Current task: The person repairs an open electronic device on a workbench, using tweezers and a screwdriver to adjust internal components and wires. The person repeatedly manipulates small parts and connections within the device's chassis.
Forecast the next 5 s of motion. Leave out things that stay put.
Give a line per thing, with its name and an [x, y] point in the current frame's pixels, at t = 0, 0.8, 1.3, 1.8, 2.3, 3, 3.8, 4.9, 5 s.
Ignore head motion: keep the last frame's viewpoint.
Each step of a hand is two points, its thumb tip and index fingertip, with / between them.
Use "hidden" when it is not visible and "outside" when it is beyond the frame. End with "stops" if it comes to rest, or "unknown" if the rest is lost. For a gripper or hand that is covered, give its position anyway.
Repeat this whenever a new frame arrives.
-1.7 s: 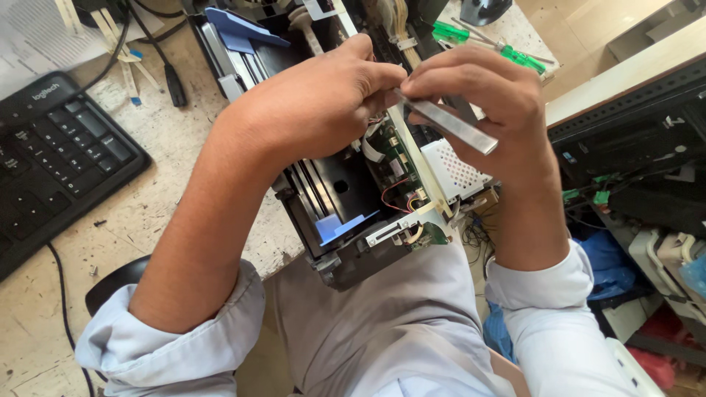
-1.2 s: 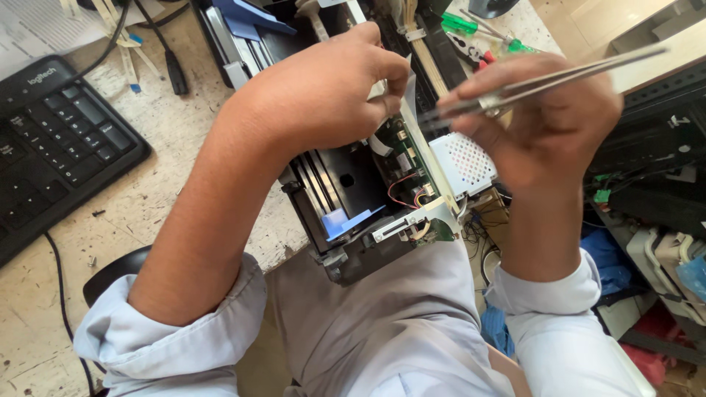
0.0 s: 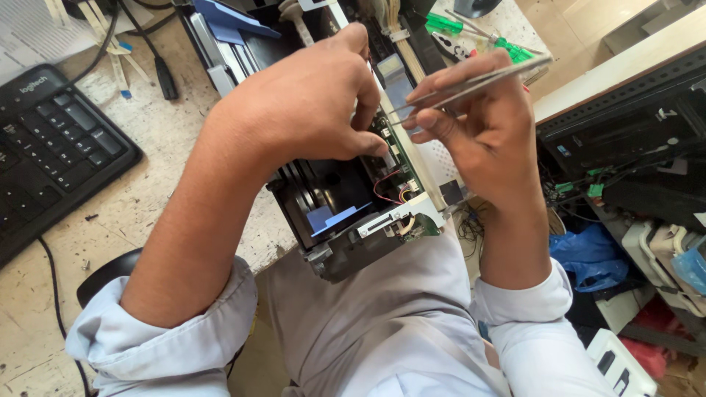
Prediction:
metal tweezers: [469, 88] [417, 71] [408, 98] [399, 99] [398, 103] [396, 103] [401, 101] [377, 122] [377, 119]
white flat ribbon cable: [377, 90] [361, 99] [364, 101] hidden hidden hidden hidden hidden hidden
left hand: [379, 158]/[354, 133] [332, 134]/[364, 113] [345, 132]/[378, 99] [351, 128]/[371, 90] [354, 130]/[369, 93] [361, 124]/[368, 93] [365, 124]/[367, 92] [364, 124]/[358, 90] [363, 124]/[359, 90]
right hand: [421, 113]/[448, 79] [390, 96]/[408, 72] [377, 115]/[385, 100] [374, 115]/[381, 107] [374, 116]/[375, 113] [378, 115]/[374, 112] [371, 115]/[374, 112] [371, 127]/[354, 124] [372, 127]/[354, 124]

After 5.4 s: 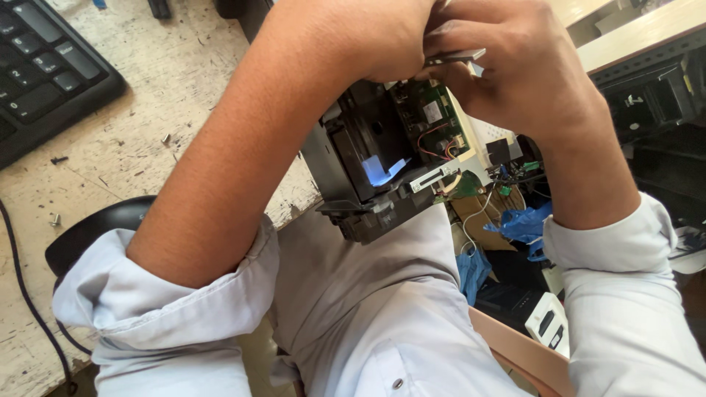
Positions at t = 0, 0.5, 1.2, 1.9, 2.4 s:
metal tweezers: [452, 57] [465, 51] [490, 61] [466, 40] [452, 35]
left hand: [413, 69]/[409, 31] [404, 55]/[408, 30] [398, 62]/[418, 29] [402, 65]/[411, 32] unknown
right hand: [443, 63]/[437, 60] [444, 65]/[442, 56] [443, 71]/[457, 59] [447, 81]/[455, 64] [450, 69]/[451, 52]

